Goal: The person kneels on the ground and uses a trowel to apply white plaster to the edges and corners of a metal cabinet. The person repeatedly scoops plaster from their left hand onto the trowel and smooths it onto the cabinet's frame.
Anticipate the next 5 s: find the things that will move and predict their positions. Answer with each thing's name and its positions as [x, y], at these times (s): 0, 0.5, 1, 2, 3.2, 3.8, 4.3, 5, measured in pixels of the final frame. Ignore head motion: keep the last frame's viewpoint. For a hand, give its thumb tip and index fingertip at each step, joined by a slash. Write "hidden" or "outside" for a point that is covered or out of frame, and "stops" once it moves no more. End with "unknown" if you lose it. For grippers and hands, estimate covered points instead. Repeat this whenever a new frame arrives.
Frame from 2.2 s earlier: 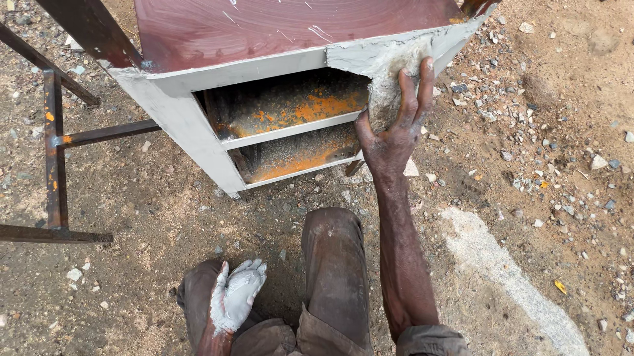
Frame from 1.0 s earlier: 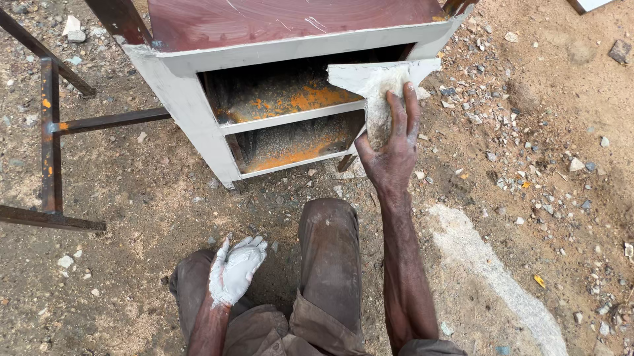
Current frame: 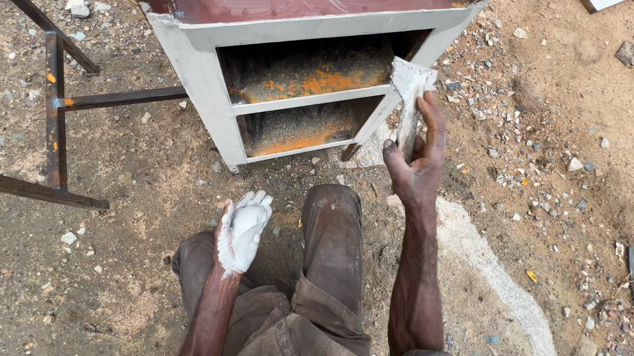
T-shaped plaster-coated trowel: [410, 97] [340, 190] [307, 206] [387, 50] [402, 57] [403, 89] [297, 203] [229, 109]
left hand: [225, 208]/[252, 198] [236, 161]/[290, 142] [220, 154]/[259, 133] [217, 230]/[245, 226] [229, 221]/[256, 219] [232, 208]/[257, 200] [222, 169]/[268, 145] [178, 223]/[216, 196]
right hand: [393, 151]/[421, 105] [334, 235]/[334, 190] [306, 239]/[306, 192] [362, 87]/[398, 60] [381, 111]/[412, 70] [391, 140]/[414, 95] [309, 243]/[296, 202] [273, 151]/[239, 106]

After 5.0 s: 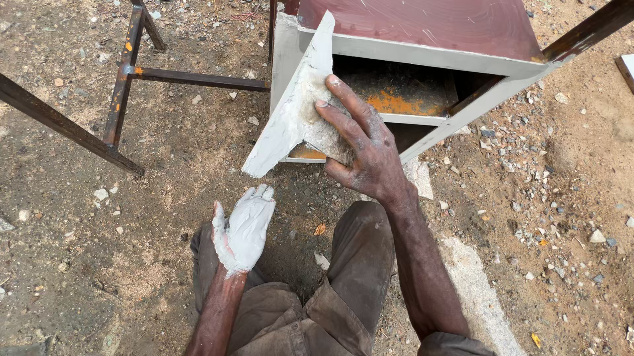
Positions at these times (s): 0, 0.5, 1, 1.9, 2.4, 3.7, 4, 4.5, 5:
T-shaped plaster-coated trowel: [304, 109] [477, 117] [370, 204] [291, 235] [295, 242] [270, 211] [298, 207] [283, 229] [311, 212]
left hand: [214, 204]/[252, 187] [228, 204]/[264, 193] [278, 167]/[330, 156] [251, 177]/[276, 180] [169, 185]/[238, 146] [124, 155]/[201, 143] [171, 178]/[237, 175] [253, 184]/[269, 190] [223, 175]/[248, 181]
right hand: [329, 155]/[319, 108] [460, 156]/[484, 115] [386, 231]/[367, 207] [331, 213]/[292, 234] [328, 216]/[293, 243] [300, 208]/[272, 208] [311, 209]/[295, 201] [288, 254]/[288, 220] [334, 225]/[314, 217]

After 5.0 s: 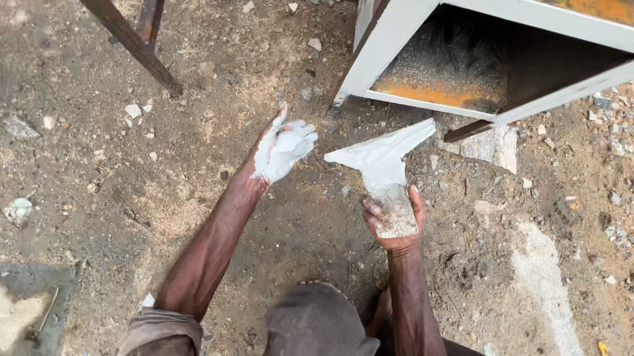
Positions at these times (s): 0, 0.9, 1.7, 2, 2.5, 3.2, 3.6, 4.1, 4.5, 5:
T-shaped plaster-coated trowel: [383, 168] [453, 44] [462, 60] [471, 49] [457, 38] [477, 40] [450, 71] [477, 44] [445, 74] [410, 168]
left hand: [280, 106]/[303, 120] [264, 213]/[295, 217] [272, 205]/[300, 210] [277, 205]/[304, 211] [276, 206]/[302, 211] [278, 207]/[305, 213] [288, 200]/[315, 206] [282, 207]/[306, 213] [295, 187]/[323, 191] [298, 126]/[351, 120]
right hand: [414, 189]/[386, 175] [405, 80]/[451, 62] [414, 92]/[461, 70] [413, 91]/[466, 73] [403, 79]/[449, 58] [421, 84]/[470, 61] [408, 110]/[454, 79] [424, 91]/[473, 64] [416, 118]/[455, 77] [408, 205]/[409, 160]

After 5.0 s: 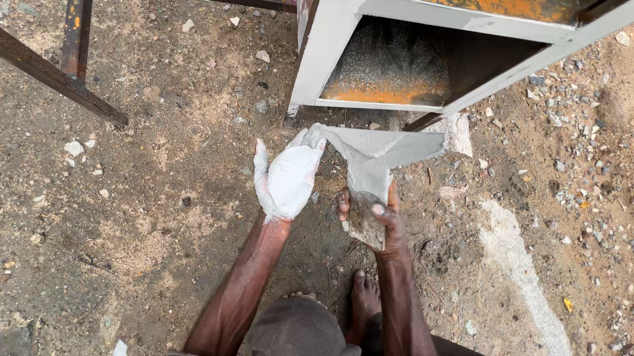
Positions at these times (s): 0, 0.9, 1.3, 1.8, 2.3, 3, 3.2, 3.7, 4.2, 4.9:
T-shaped plaster-coated trowel: [369, 168] [466, 79] [391, 95] [406, 181] [316, 219] [456, 85] [447, 63] [433, 82] [459, 54] [459, 70]
left hand: [254, 142]/[306, 128] [239, 174]/[276, 161] [226, 166]/[269, 147] [243, 126]/[319, 120] [308, 132]/[316, 142] [298, 157]/[318, 166] [288, 152]/[312, 159] [292, 166]/[315, 173] stops
right hand: [371, 205]/[367, 160] [481, 137]/[475, 76] [445, 155]/[413, 97] [422, 202]/[387, 182] [339, 237]/[324, 211] [416, 132]/[471, 97] [403, 105]/[454, 80] [400, 116]/[445, 84] [413, 98]/[464, 73] [418, 112]/[467, 86]

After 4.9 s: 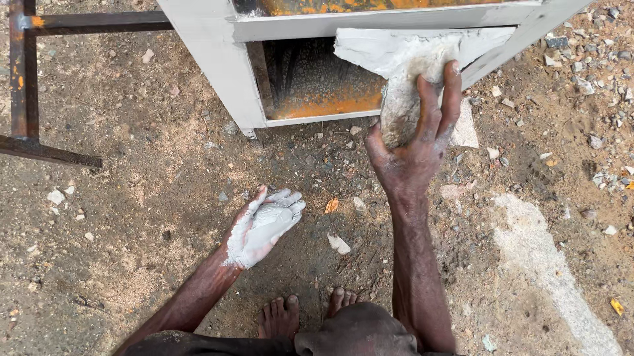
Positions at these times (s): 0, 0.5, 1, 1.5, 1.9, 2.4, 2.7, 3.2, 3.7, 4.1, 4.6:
T-shaped plaster-coated trowel: [416, 65] [411, 54] [465, 70] [457, 52] [470, 57] [449, 72] [458, 67] [447, 59] [443, 55] [428, 69] [392, 187]
left hand: [261, 189]/[287, 192] [258, 189]/[286, 191] [256, 189]/[287, 193] [255, 191]/[284, 195] [255, 191]/[286, 194] [259, 192]/[284, 196] [260, 193]/[288, 195] [264, 190]/[290, 193] [267, 191]/[292, 192] [268, 189]/[295, 191] [254, 165]/[312, 151]
right hand: [382, 117]/[423, 85] [373, 106]/[413, 64] [420, 109]/[477, 85] [413, 89]/[468, 67] [426, 103]/[480, 72] [409, 101]/[453, 74] [415, 107]/[470, 78] [408, 107]/[450, 71] [405, 106]/[453, 73] [395, 120]/[430, 74] [412, 223]/[376, 195]

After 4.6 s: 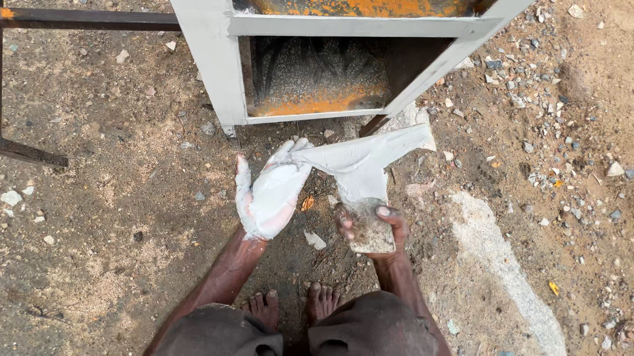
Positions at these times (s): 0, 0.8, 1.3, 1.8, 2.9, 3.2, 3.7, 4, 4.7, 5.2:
T-shaped plaster-coated trowel: [363, 178] [339, 190] [306, 107] [407, 86] [305, 200] [264, 234] [261, 239] [285, 205] [304, 217] [282, 214]
left hand: [235, 157]/[290, 145] [229, 168]/[286, 153] [209, 176]/[265, 164] [204, 180]/[256, 166] [201, 166]/[259, 152] [232, 177]/[266, 170] [165, 160]/[228, 142] [171, 167]/[220, 162] [165, 177]/[222, 153] [259, 170]/[279, 180]
right hand: [382, 209]/[349, 187] [365, 215]/[338, 191] [331, 153]/[328, 115] [400, 125]/[417, 86] [317, 216]/[304, 193] [299, 228]/[258, 232] [294, 229]/[251, 247] [318, 222]/[280, 217] [320, 249]/[306, 211] [295, 246]/[291, 203]

